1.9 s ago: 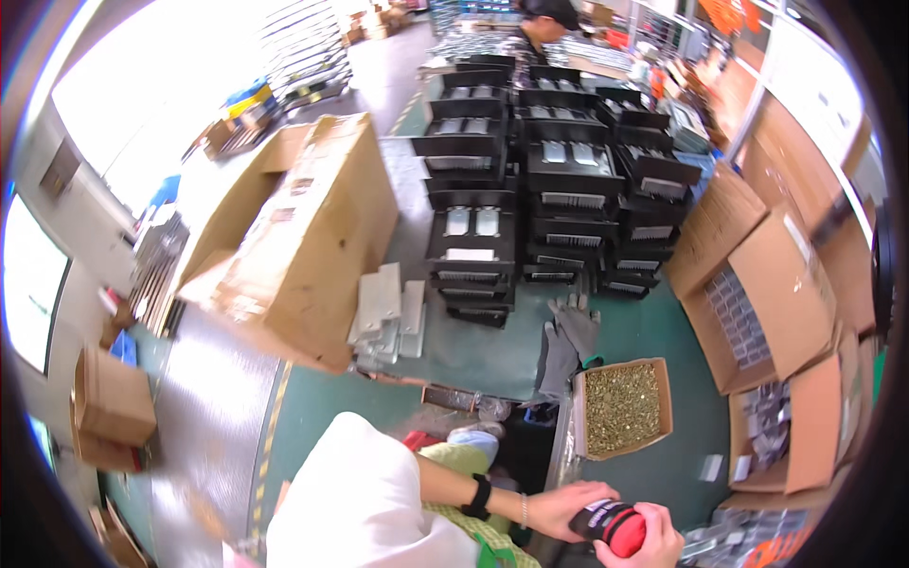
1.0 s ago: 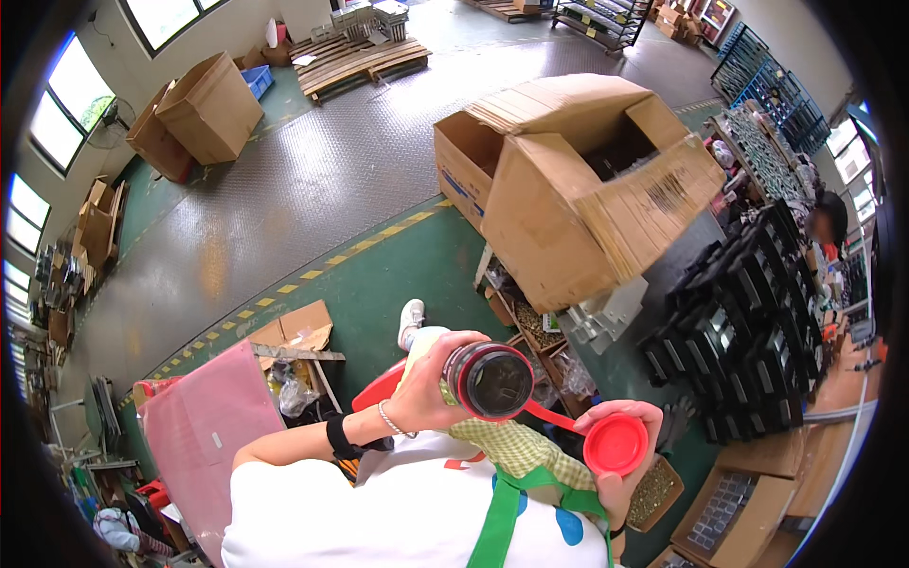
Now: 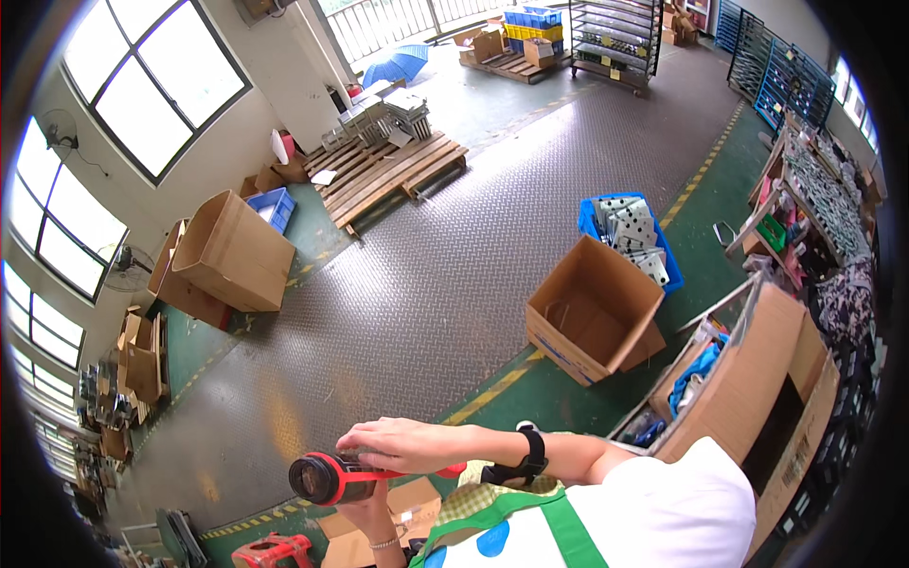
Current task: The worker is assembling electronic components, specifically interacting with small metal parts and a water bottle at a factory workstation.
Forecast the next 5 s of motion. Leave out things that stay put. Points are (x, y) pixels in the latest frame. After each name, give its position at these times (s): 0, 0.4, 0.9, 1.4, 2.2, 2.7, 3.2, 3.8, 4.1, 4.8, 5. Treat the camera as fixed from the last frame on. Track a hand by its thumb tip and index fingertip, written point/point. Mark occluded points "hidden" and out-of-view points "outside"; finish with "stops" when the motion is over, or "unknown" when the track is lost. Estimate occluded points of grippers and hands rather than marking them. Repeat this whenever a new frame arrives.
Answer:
dark water bottle with tethered red cap: (331, 477) (324, 324) (440, 140) (493, 66) (482, 19) (461, 9) (454, 15) (460, 25) (463, 28) (448, 10) outside
left hand: (382, 471)/(336, 459) (346, 326)/(318, 321) (436, 165)/(425, 140) (378, 158)/(379, 164) (419, 102)/(418, 106) (417, 55)/(418, 58) (413, 63)/(414, 65) (412, 32)/(412, 34) (419, 29)/(419, 32) stops
right hand: (365, 461)/(346, 446) (328, 337)/(315, 294) (427, 150)/(438, 133) (485, 71)/(493, 65) (479, 22)/(483, 18) (458, 10)/(461, 8) (451, 16)/(456, 14) (456, 25)/(463, 24) (460, 28)/(467, 27) (446, 10)/(448, 9) (436, 0)/outside

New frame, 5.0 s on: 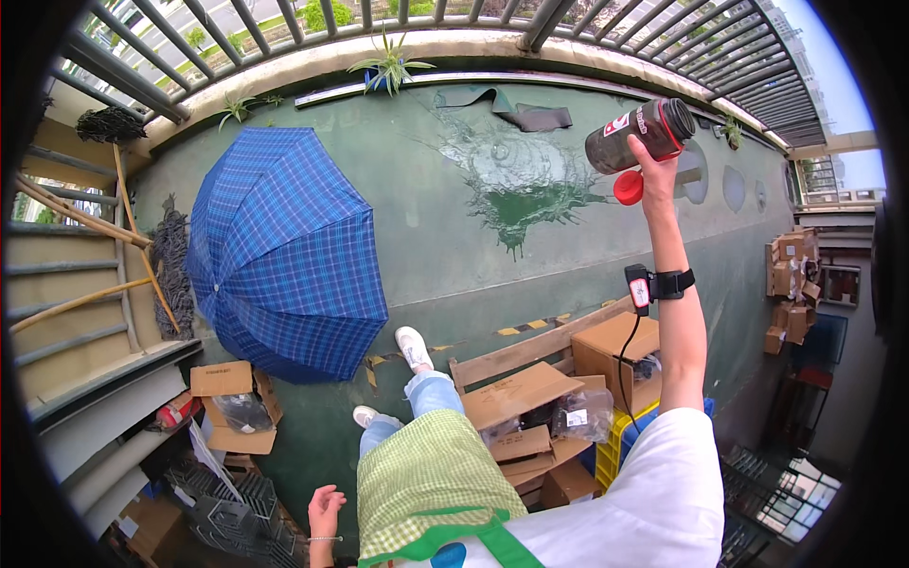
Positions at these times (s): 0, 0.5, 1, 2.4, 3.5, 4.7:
dark water bottle with tethered red cap: (639, 136) outside hidden outside outside outside
left hand: (336, 495)/(334, 488) (356, 507)/(354, 502) (408, 545)/(409, 541) outside outside outside
right hand: (629, 138)/(646, 120) (676, 4)/outside unknown

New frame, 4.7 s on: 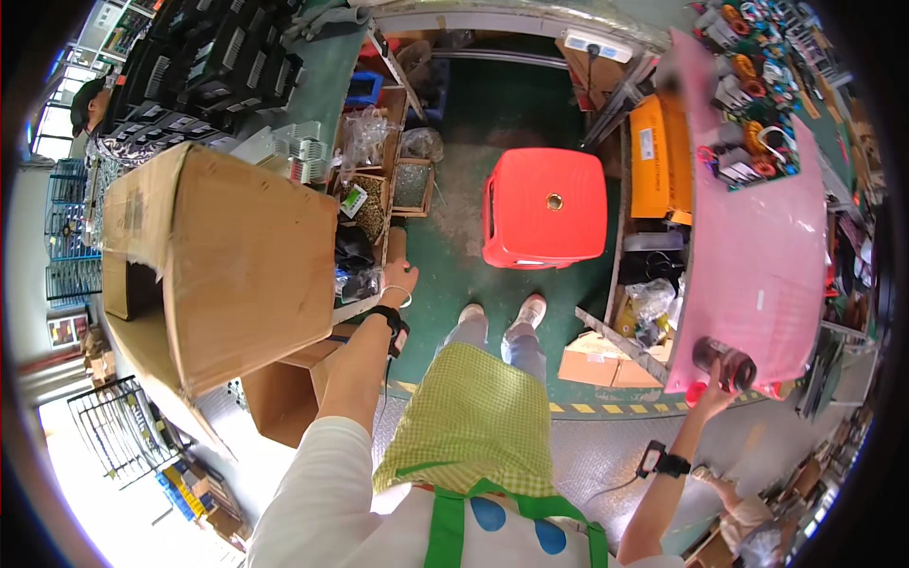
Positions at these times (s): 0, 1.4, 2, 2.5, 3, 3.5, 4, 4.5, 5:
white and green sachet: (352, 200) (437, 199) (678, 357) (689, 426) (734, 460) (799, 495) (814, 468) (771, 414) (763, 400)
left hand: (415, 271)/(406, 267) (430, 213)/(431, 219) (613, 370)/(627, 352) (653, 379)/(673, 306) (670, 404)/(660, 399) (719, 422)/(707, 427) (727, 434)/(709, 438) (743, 381)/(735, 397) (733, 371)/(733, 387)
right hand: (720, 363)/(741, 370) (719, 435)/(738, 428) (642, 374)/(661, 374) (654, 367)/(657, 371) (688, 392)/(685, 386) (723, 429)/(738, 427) (772, 407)/(758, 411) (745, 424)/(743, 417) (751, 382)/(740, 386)

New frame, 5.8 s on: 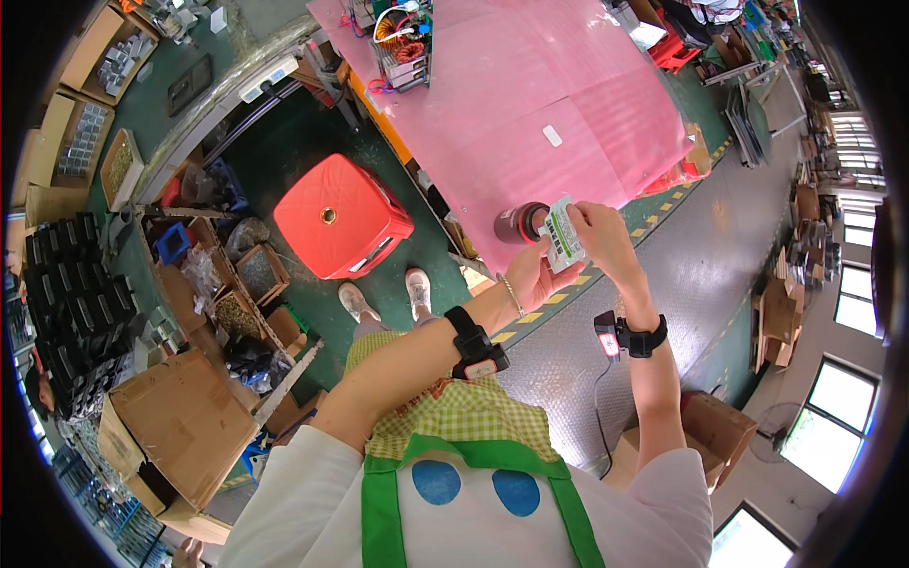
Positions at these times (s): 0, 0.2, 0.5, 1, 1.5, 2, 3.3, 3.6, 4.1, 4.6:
white and green sachet: (562, 236) (563, 236) (566, 235) (570, 231) (573, 231) (575, 228) (586, 242) (407, 251) hidden hidden
left hand: (546, 233)/(572, 241) (552, 235)/(576, 243) (554, 236)/(578, 243) (559, 235)/(583, 242) (562, 233)/(588, 240) (562, 234)/(588, 242) (568, 238)/(582, 250) (399, 274)/(397, 263) (205, 322)/(201, 325) (204, 293)/(198, 313)
right hand: (573, 206)/(575, 220) (572, 204)/(577, 219) (569, 201)/(577, 214) (569, 196)/(578, 207) (567, 193)/(578, 203) (569, 193)/(578, 201) (596, 239)/(597, 239) (420, 257)/(430, 256) (326, 266)/(330, 272) (227, 256)/(232, 256)

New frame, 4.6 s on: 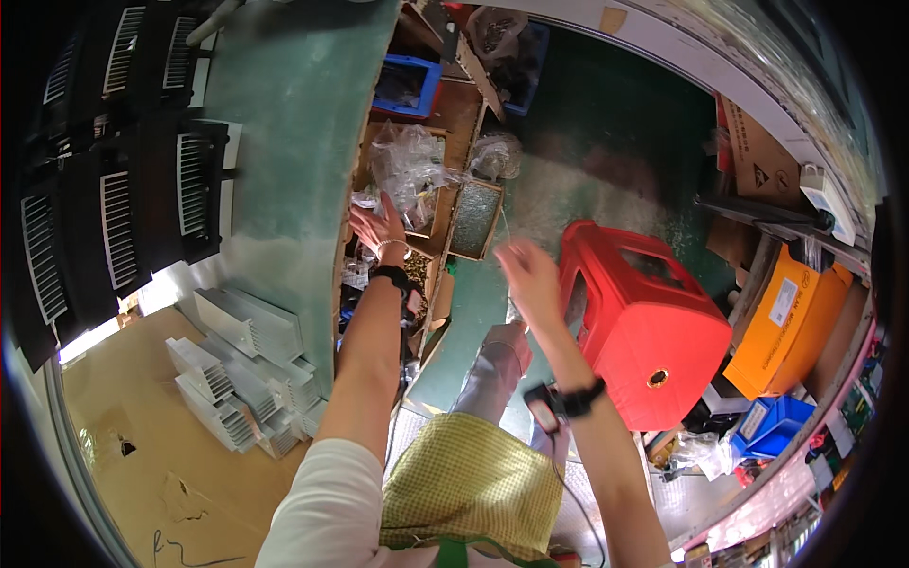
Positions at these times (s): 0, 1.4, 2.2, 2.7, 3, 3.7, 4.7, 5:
left hand: (381, 192)/(344, 202) (683, 563)/(722, 554) unknown
right hand: (501, 251)/(505, 254) (655, 562)/outside outside unknown

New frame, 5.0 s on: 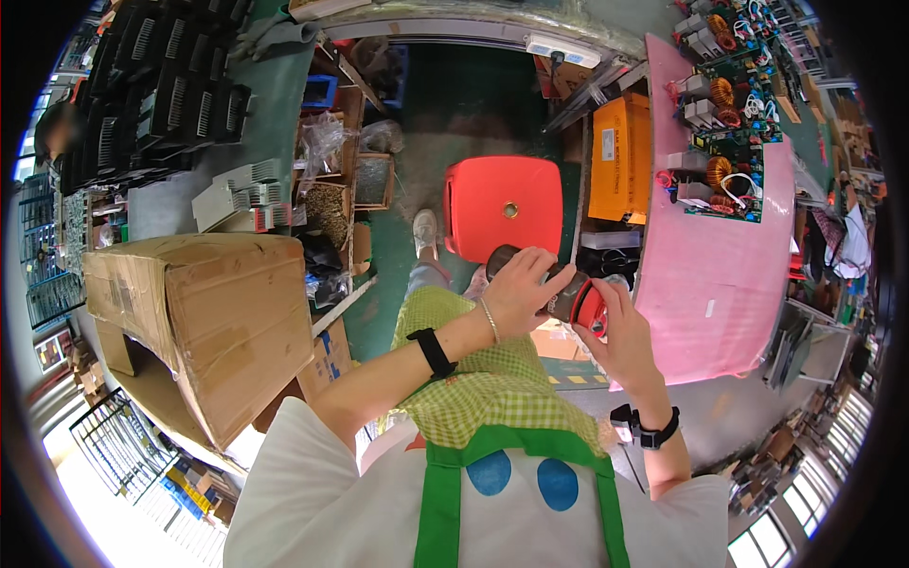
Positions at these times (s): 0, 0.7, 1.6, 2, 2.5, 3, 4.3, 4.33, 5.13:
dark water bottle with tethered red cap: (547, 285) (514, 262) (497, 140) (483, 136) (324, 181) (311, 191) stops
silver blister pack: hidden hidden hidden hidden (283, 259) (291, 228) hidden hidden hidden
small whitish plastic bag: hidden hidden (261, 237) (261, 237) (261, 237) (261, 237) (250, 242) (245, 249) (234, 277)
left hand: (544, 310)/(571, 267) (519, 287)/(526, 239) (302, 222)/(285, 218) (285, 233)/(281, 234) (285, 272)/(283, 268) (281, 252)/(281, 248) (253, 291)/(249, 285) (254, 290)/(248, 286) (251, 284)/(243, 283)
right hand: (578, 325)/(602, 281) (534, 278)/(560, 241) (521, 159)/(534, 147) (512, 135)/(519, 130) (337, 189)/(330, 164) (297, 223)/(296, 213) (242, 290)/(241, 284) (240, 297)/(239, 290) (472, 155)/(469, 144)

